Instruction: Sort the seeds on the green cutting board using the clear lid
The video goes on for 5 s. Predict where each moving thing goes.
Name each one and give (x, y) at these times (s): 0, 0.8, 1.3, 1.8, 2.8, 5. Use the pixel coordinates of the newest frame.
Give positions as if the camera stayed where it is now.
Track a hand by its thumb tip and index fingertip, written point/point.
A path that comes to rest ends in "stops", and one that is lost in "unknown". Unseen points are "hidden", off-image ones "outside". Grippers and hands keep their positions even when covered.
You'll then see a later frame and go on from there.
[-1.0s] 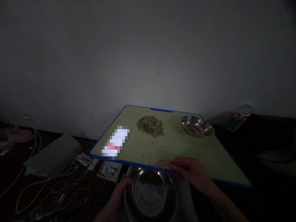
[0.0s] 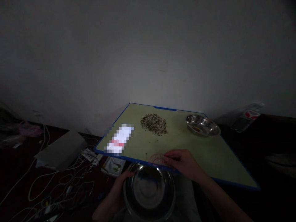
clear pinkish plastic lid: (159, 160) (157, 152) (167, 139) (157, 140) (150, 156) (172, 119)
left hand: (135, 174)/(139, 179) (132, 172)/(133, 177) (132, 172)/(134, 176) unknown
right hand: (167, 159)/(163, 160) (163, 152)/(160, 151) (173, 137)/(171, 137) (162, 138)/(161, 138) (158, 154)/(154, 153) (174, 119)/(174, 118)

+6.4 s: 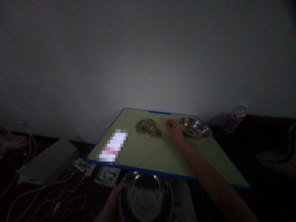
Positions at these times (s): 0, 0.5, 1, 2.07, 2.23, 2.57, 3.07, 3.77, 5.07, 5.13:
clear pinkish plastic lid: (164, 122) (161, 126) (159, 129) (157, 129) (156, 130) (155, 130) (154, 132) (153, 133) stops
right hand: (166, 123)/(166, 122) (164, 126)/(164, 125) (163, 129)/(162, 128) (161, 128)/(159, 127) (160, 129)/(159, 128) (159, 129)/(158, 129) (158, 131)/(156, 129) (157, 132)/(155, 131) (156, 134)/(154, 133) (156, 134)/(154, 133)

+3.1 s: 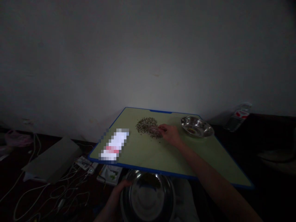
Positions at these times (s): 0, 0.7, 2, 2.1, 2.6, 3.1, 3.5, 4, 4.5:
left hand: (130, 167)/(134, 165) (134, 183)/(137, 182) stops

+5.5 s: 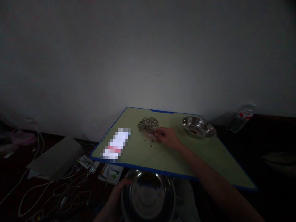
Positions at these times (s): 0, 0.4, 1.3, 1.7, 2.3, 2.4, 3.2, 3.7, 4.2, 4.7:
clear pinkish plastic lid: (150, 135) (150, 136) (150, 136) (149, 136) (150, 137) (150, 137) (149, 139) (148, 140) stops
left hand: (132, 179)/(136, 175) (133, 180)/(137, 180) (134, 179)/(138, 175) (133, 181)/(137, 180) (134, 181)/(136, 181) (133, 181)/(136, 181) (135, 181)/(141, 179) (136, 182)/(138, 186) (135, 181)/(139, 186) (135, 182)/(138, 183)
right hand: (156, 134)/(154, 133) (156, 135)/(153, 134) (155, 136)/(153, 135) (155, 136)/(153, 135) (155, 136)/(153, 135) (155, 136)/(153, 136) (154, 137)/(152, 137) (153, 138)/(152, 138) stops

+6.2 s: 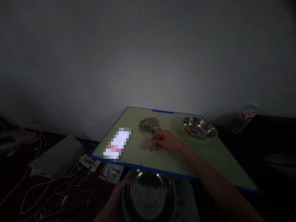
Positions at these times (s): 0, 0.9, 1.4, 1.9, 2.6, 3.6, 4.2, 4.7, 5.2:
clear pinkish plastic lid: (149, 145) (149, 146) (150, 146) (172, 136) (171, 147) (159, 166) (164, 150) (157, 164) (159, 148)
left hand: (137, 181)/(142, 182) (136, 182)/(141, 181) (135, 181)/(139, 183) (131, 175)/(137, 173) (136, 181)/(141, 179) (134, 180)/(137, 187) (133, 178)/(136, 184) (134, 179)/(135, 185) unknown
right hand: (153, 142)/(153, 141) (153, 144)/(153, 144) (154, 143)/(154, 143) (177, 136)/(177, 135) (178, 147)/(178, 147) (169, 168)/(164, 168) (172, 151)/(168, 149) (166, 163)/(161, 160) (167, 149)/(164, 145)

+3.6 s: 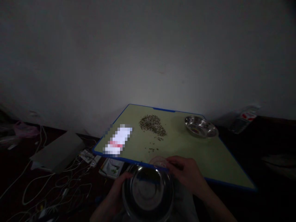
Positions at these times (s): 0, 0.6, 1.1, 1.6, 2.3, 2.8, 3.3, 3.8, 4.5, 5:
clear pinkish plastic lid: (159, 163) (164, 148) (158, 160) (160, 145) (155, 146) (149, 153) (147, 157) (161, 136) stops
large steel bowl: (148, 191) (146, 190) (145, 190) (144, 189) (142, 188) (141, 188) (140, 187) (142, 188) (144, 190) (144, 190)
right hand: (169, 165)/(164, 164) (172, 149)/(168, 146) (166, 160)/(161, 157) (168, 146)/(165, 143) (162, 145)/(159, 143) (156, 151)/(152, 150) (155, 154)/(151, 153) (166, 136)/(165, 135) (165, 137)/(161, 135) (166, 136)/(162, 134)

